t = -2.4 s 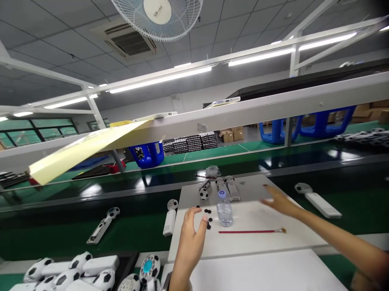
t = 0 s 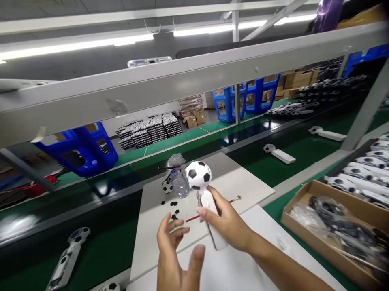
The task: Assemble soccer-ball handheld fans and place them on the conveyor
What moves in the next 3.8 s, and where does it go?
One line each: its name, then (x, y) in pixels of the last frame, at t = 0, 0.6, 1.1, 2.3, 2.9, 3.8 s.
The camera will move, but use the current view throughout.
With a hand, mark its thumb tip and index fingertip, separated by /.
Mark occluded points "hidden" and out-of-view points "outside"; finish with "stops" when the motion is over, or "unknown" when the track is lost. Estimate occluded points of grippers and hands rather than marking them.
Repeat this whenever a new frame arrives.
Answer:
white soccer-ball handheld fan: (205, 202) (178, 254) (175, 262) (264, 169) (284, 160) (284, 160)
soccer-ball fan with blue hub and clear handle: (68, 259) (68, 259) (68, 259) (68, 259) (119, 232) (244, 220)
right hand: (199, 209)/(194, 192) (192, 251)/(185, 207) outside/(181, 269) (251, 155)/(255, 156) (251, 181)/(245, 173) (223, 192)/(215, 192)

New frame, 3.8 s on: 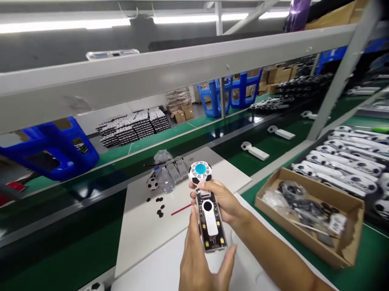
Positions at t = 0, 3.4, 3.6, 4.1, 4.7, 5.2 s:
soccer-ball fan with blue hub and clear handle: (207, 209) hidden hidden outside outside outside
right hand: (197, 186)/(191, 187) outside unknown

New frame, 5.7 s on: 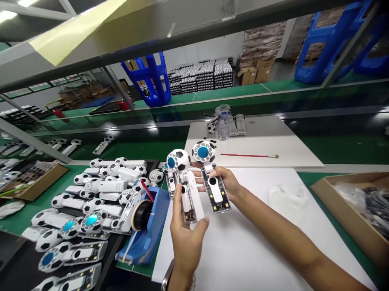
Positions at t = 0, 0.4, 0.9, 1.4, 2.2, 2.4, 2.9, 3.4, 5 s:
soccer-ball fan with blue hub and clear handle: (211, 177) (211, 191) stops
soccer-ball fan with blue hub and clear handle: (186, 188) (191, 203) (197, 203) (197, 203) (197, 203) (197, 203) (197, 203) (195, 203) (191, 211)
left hand: (201, 213)/(179, 184) (195, 228)/(187, 204) (120, 262)/(120, 253) (124, 251)/(131, 257) (122, 268)/(129, 275) (124, 283)/(130, 280) (189, 223)/(193, 231) (192, 226)/(189, 204) unknown
right hand: (208, 174)/(197, 171) (204, 183)/(207, 186) (216, 181)/(219, 182) (217, 180)/(219, 183) (217, 181)/(219, 183) (217, 180)/(219, 180) (209, 202)/(204, 196) (196, 224)/(197, 227) (179, 202)/(183, 201)

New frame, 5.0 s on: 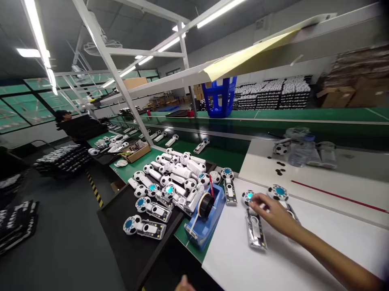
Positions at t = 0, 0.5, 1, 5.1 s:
blue tape dispenser: (205, 214) (204, 215) (224, 188) (256, 161)
black tray of fans: (155, 210) (155, 210) (155, 210) (156, 192)
right hand: (249, 205)/(249, 207) (222, 199)/(211, 188) (257, 189)/(252, 166) (188, 156)/(189, 158)

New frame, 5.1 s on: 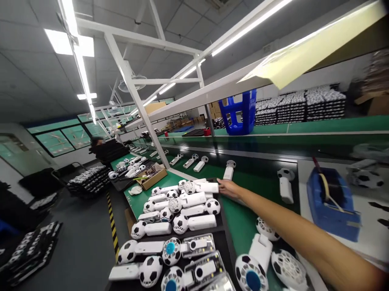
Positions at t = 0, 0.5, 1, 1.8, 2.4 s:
black tray of fans: (173, 242) (187, 242) (186, 271) (202, 262) (200, 240)
soccer-ball fan with blue hub and white back: (255, 263) (255, 263) (272, 258) (196, 246) (187, 256)
right hand: (214, 183)/(214, 186) (236, 203)/(241, 214) outside/(288, 253) (198, 287)/(192, 248) outside

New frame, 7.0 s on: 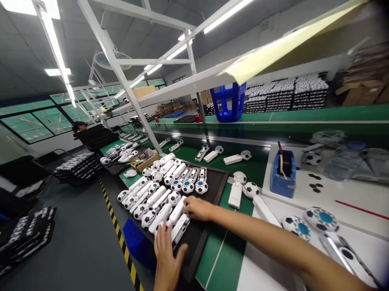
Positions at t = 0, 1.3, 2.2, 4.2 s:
white soccer-ball handheld fan: (260, 204) (200, 224) (188, 228) (188, 228)
left hand: (177, 239)/(172, 224) (173, 235)/(170, 228) (180, 207)/(178, 200) (185, 179)/(183, 180)
right hand: (190, 219)/(185, 214) (210, 235)/(208, 230) (195, 191)/(202, 177) (189, 194)/(183, 186)

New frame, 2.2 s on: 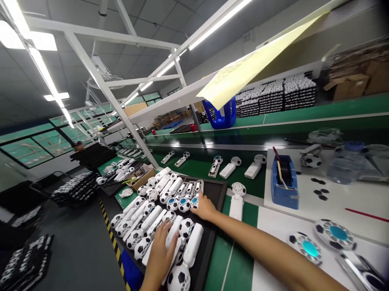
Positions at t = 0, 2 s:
left hand: (175, 233)/(174, 223) (182, 196)/(180, 198)
right hand: (193, 209)/(200, 193) (187, 214)/(180, 205)

